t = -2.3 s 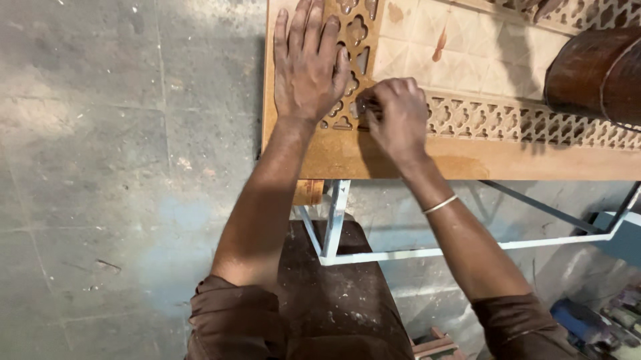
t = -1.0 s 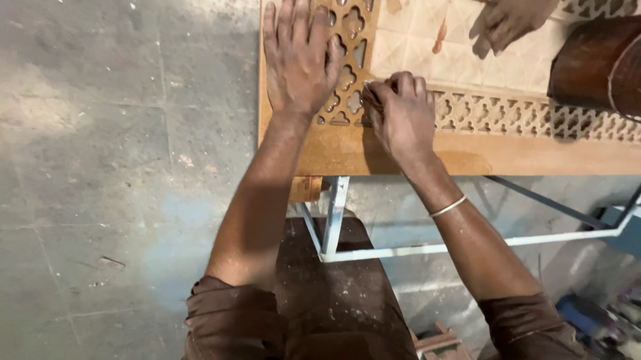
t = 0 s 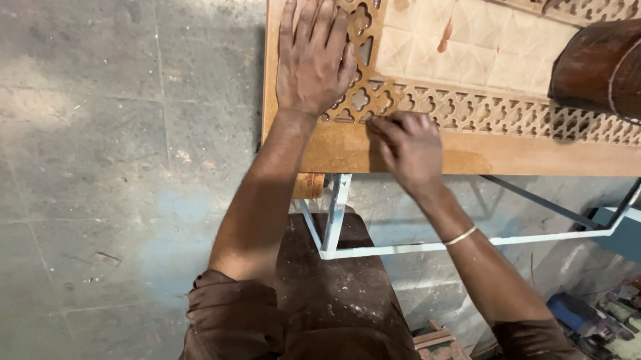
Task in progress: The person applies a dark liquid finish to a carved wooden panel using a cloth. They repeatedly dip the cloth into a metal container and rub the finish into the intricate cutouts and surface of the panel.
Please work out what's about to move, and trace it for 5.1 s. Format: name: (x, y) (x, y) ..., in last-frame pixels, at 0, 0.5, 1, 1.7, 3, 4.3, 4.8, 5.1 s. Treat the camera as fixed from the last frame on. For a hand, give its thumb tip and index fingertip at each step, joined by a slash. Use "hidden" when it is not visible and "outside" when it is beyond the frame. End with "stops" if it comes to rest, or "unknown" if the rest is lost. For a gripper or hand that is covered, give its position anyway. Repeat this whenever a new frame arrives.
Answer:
brown finish-soaked cloth: (377, 127) (394, 112) (404, 106) (394, 127) (422, 121) (408, 107) (410, 104) (435, 108)
right hand: (379, 135)/(376, 117) (396, 130)/(395, 106) (409, 118)/(403, 105) (388, 129)/(394, 121) (402, 116)/(413, 105) (400, 116)/(406, 105) (405, 108)/(422, 96) (424, 114)/(429, 101)

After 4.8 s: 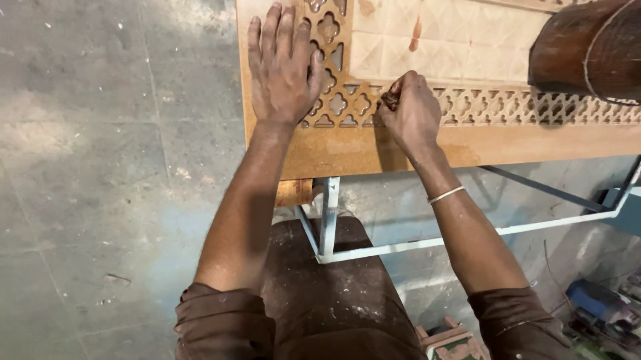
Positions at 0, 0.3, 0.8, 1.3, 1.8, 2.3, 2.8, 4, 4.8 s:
brown finish-soaked cloth: (390, 99) (414, 101) (399, 102) (383, 99) (384, 97) (381, 95) (373, 92) (382, 88) (360, 93)
left hand: (313, 50)/(302, 20) (311, 51)/(301, 21) (315, 50)/(303, 22) (315, 51)/(304, 21) (316, 47)/(305, 20) (316, 47)/(303, 19) (315, 46)/(303, 18) (307, 43)/(295, 16) (297, 44)/(287, 12)
right hand: (385, 103)/(401, 90) (403, 107)/(408, 94) (411, 113)/(395, 104) (397, 115)/(388, 89) (377, 94)/(379, 89) (374, 89)/(381, 89) (375, 87)/(383, 86) (378, 97)/(384, 83) (371, 112)/(368, 70)

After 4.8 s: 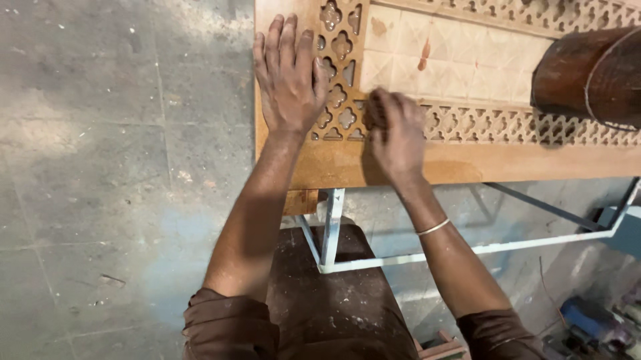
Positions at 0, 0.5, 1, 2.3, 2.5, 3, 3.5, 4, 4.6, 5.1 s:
brown finish-soaked cloth: (374, 109) (332, 122) hidden (516, 147) (388, 154) (533, 183) outside outside outside outside
left hand: (316, 61)/(308, 30) (309, 57)/(301, 25) (307, 55)/(300, 25) (315, 58)/(314, 33) (321, 57)/(320, 30) (376, 150)/(375, 124) (497, 161)/(498, 132) (506, 163)/(492, 126) (500, 161)/(487, 125) (428, 170)/(426, 146)
right hand: (383, 127)/(382, 87) (360, 133)/(334, 112) unknown

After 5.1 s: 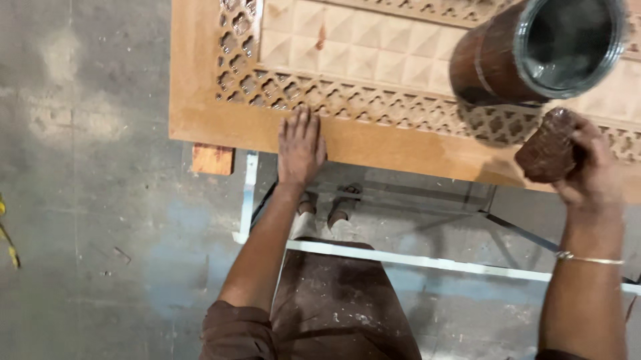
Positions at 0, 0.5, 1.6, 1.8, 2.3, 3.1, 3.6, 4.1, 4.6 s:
brown finish-soaked cloth: (549, 148) (308, 85) (309, 87) (309, 80) (296, 97) (296, 93) (297, 86) (303, 95) (291, 69)
left hand: (322, 135)/(316, 110) (255, 82)/(244, 57) (250, 86)/(235, 59) (242, 71)/(230, 45) (247, 71)/(236, 45) (244, 72)/(236, 48) (246, 74)/(238, 51) (248, 78)/(239, 52) (253, 77)/(242, 52)
right hand: (572, 134)/(562, 119) (318, 99)/(314, 81) (321, 103)/(309, 84) (324, 88)/(305, 77) (308, 115)/(297, 93) (311, 101)/(293, 85) (315, 97)/(294, 86) (306, 109)/(301, 91) (294, 76)/(296, 63)

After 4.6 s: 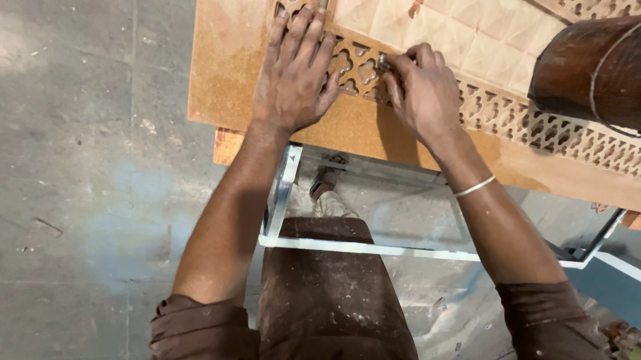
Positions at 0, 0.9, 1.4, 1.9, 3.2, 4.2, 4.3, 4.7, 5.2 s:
brown finish-soaked cloth: (387, 68) (394, 69) (393, 72) (391, 70) (410, 116) (394, 104) (396, 109) (406, 98) (403, 102)
left hand: (336, 73)/(326, 33) (334, 77)/(326, 33) (335, 79)/(327, 32) (334, 77)/(326, 29) (332, 76)/(321, 31) (326, 71)/(316, 28) (326, 71)/(316, 29) (328, 77)/(323, 37) (318, 69)/(320, 38)
right hand: (389, 79)/(393, 61) (415, 79)/(394, 59) (405, 92)/(394, 62) (388, 77)/(388, 60) (398, 119)/(399, 107) (392, 116)/(401, 98) (393, 120)/(396, 97) (414, 112)/(401, 96) (415, 123)/(397, 100)

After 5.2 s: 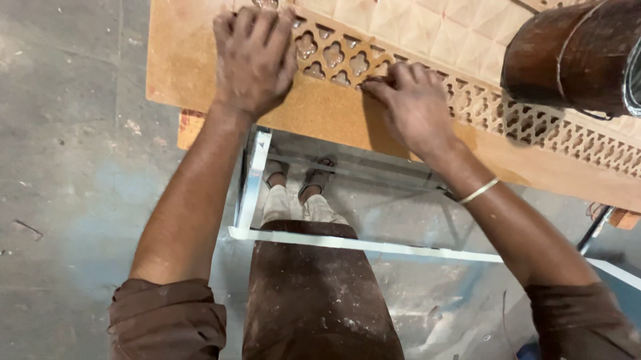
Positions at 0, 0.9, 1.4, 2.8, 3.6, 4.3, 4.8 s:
brown finish-soaked cloth: (376, 86) (390, 89) (397, 102) (389, 97) (392, 100) (379, 89) (388, 99)
right hand: (389, 107)/(370, 84) (398, 104)/(380, 81) (395, 115)/(392, 95) (401, 111)/(386, 88) (382, 112)/(388, 93) (383, 98)/(388, 77) (384, 112)/(383, 93)

